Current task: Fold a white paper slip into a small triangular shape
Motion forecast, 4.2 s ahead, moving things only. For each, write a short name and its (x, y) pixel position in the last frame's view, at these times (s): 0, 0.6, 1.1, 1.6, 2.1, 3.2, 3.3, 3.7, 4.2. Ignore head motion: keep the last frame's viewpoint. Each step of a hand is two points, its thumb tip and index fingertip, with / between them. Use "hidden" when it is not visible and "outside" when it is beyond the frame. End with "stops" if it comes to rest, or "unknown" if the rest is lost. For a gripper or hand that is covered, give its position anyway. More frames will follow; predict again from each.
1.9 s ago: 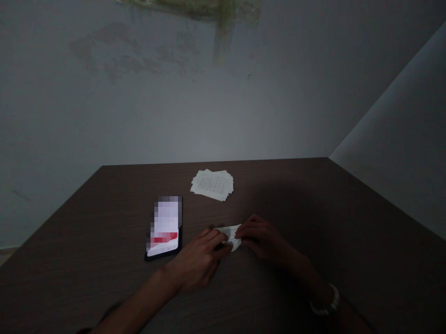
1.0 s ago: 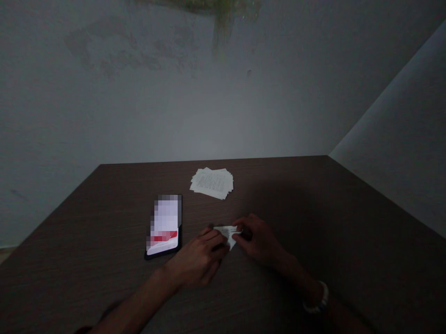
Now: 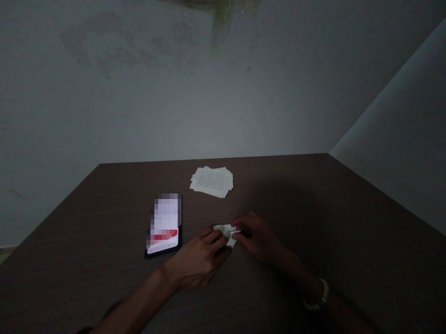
right hand: (236, 236)/(232, 227) (235, 236)/(232, 226) (235, 235)/(232, 227) (235, 234)/(232, 228) (235, 234)/(232, 228) (237, 233)/(232, 226) (238, 232)/(232, 225) (237, 233)/(233, 226) (245, 230)/(239, 229)

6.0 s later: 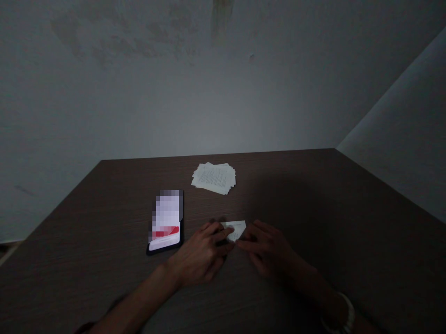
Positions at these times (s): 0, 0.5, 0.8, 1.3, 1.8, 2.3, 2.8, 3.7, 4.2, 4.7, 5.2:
left hand: (222, 257)/(237, 249) (223, 257)/(238, 249) (223, 258)/(238, 249) (222, 256)/(238, 250) (224, 249)/(234, 248) (226, 232)/(227, 220) (226, 232)/(226, 229) (225, 232)/(228, 234) (224, 234)/(228, 238) (222, 237)/(226, 239) (223, 231)/(225, 235)
right hand: (253, 249)/(239, 247) (250, 243)/(236, 243) (251, 243)/(236, 243) (257, 233)/(244, 230) (241, 232)/(246, 233) (239, 233)/(235, 222) (240, 233)/(237, 227) (234, 228)/(234, 230) (240, 231)/(233, 233) (242, 234)/(234, 234) (236, 229)/(235, 230)

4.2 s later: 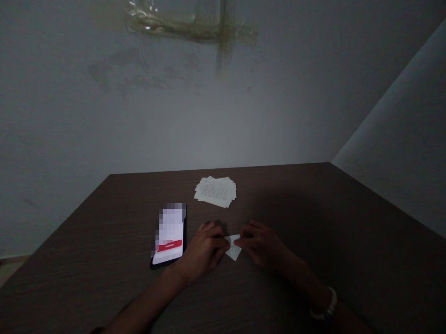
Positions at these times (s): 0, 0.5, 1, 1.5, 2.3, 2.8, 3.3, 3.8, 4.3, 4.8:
left hand: (226, 247)/(230, 251) (224, 250)/(228, 253) (225, 244)/(227, 248) (230, 244)/(230, 246) (227, 255)/(231, 253) (225, 256)/(232, 250) (226, 258)/(233, 249) (227, 258)/(237, 244) (223, 256)/(228, 251) (221, 253)/(224, 253)
right hand: (242, 244)/(235, 247) (244, 248)/(236, 248) (237, 243)/(237, 243) (235, 242)/(236, 244) (241, 252)/(235, 250) (248, 249)/(242, 247) (249, 239)/(249, 241) (245, 246)/(242, 246) stops

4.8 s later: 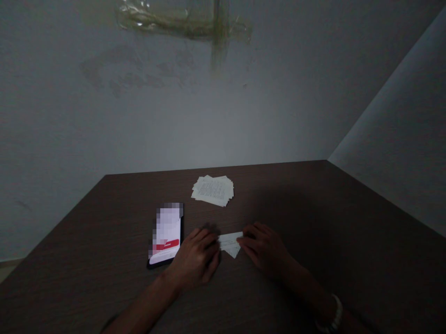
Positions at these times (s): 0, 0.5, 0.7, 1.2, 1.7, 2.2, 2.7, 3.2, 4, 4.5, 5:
left hand: (218, 251)/(222, 252) (218, 255)/(225, 251) (218, 252)/(222, 250) (217, 251)/(219, 251) (217, 246)/(218, 251) (221, 245)/(218, 248) (221, 247)/(222, 243) (216, 241)/(216, 238) (221, 252)/(222, 257) (223, 252)/(227, 246) (227, 246)/(226, 250)
right hand: (242, 243)/(239, 243) (244, 248)/(228, 243) (244, 252)/(225, 241) (250, 246)/(240, 243) (247, 234)/(249, 236) (240, 247)/(238, 240) (239, 248)/(239, 241) (242, 240)/(240, 230) (244, 249)/(242, 248) (242, 247)/(244, 248) (239, 244)/(243, 244)

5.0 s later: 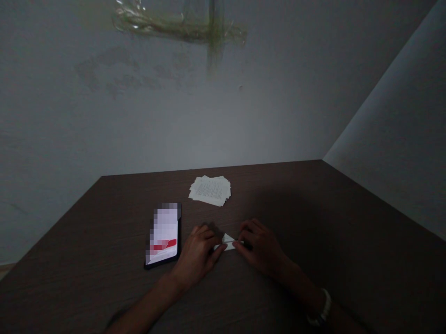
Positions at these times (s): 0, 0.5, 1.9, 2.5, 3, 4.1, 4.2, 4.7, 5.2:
left hand: (224, 245)/(223, 249) (223, 244)/(223, 249) (213, 251)/(227, 245) (217, 259)/(223, 259) (217, 260)/(223, 260) (217, 261)/(224, 260) (216, 261)/(223, 259) (217, 262)/(221, 262) (216, 261)/(219, 262)
right hand: (237, 243)/(240, 243) (235, 241)/(240, 242) (235, 242)/(240, 241) (236, 241)/(238, 238) (235, 255)/(225, 254) (253, 244)/(245, 246) (250, 242)/(243, 242) (242, 255)/(232, 253) (252, 253)/(244, 254)

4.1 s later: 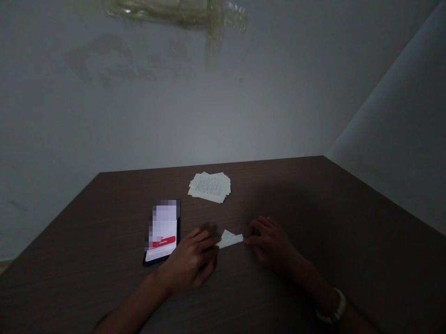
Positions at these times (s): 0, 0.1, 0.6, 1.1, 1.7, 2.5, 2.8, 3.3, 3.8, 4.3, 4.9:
left hand: (216, 258)/(223, 257) (216, 258)/(223, 256) (216, 259)/(220, 258) (215, 258)/(219, 259) (217, 252)/(220, 256) (218, 248)/(221, 243) (217, 249)/(222, 243) (216, 250)/(222, 246) (218, 252)/(225, 249) (218, 252)/(221, 255) (218, 250)/(221, 253)
right hand: (253, 241)/(245, 243) (250, 239)/(243, 239) (242, 252)/(231, 250) (252, 250)/(244, 250) (239, 243)/(245, 246) (240, 242)/(238, 238) (241, 244)/(241, 248) (241, 244)/(239, 249) (236, 247)/(234, 245) (236, 251)/(230, 252) (235, 256)/(226, 254)

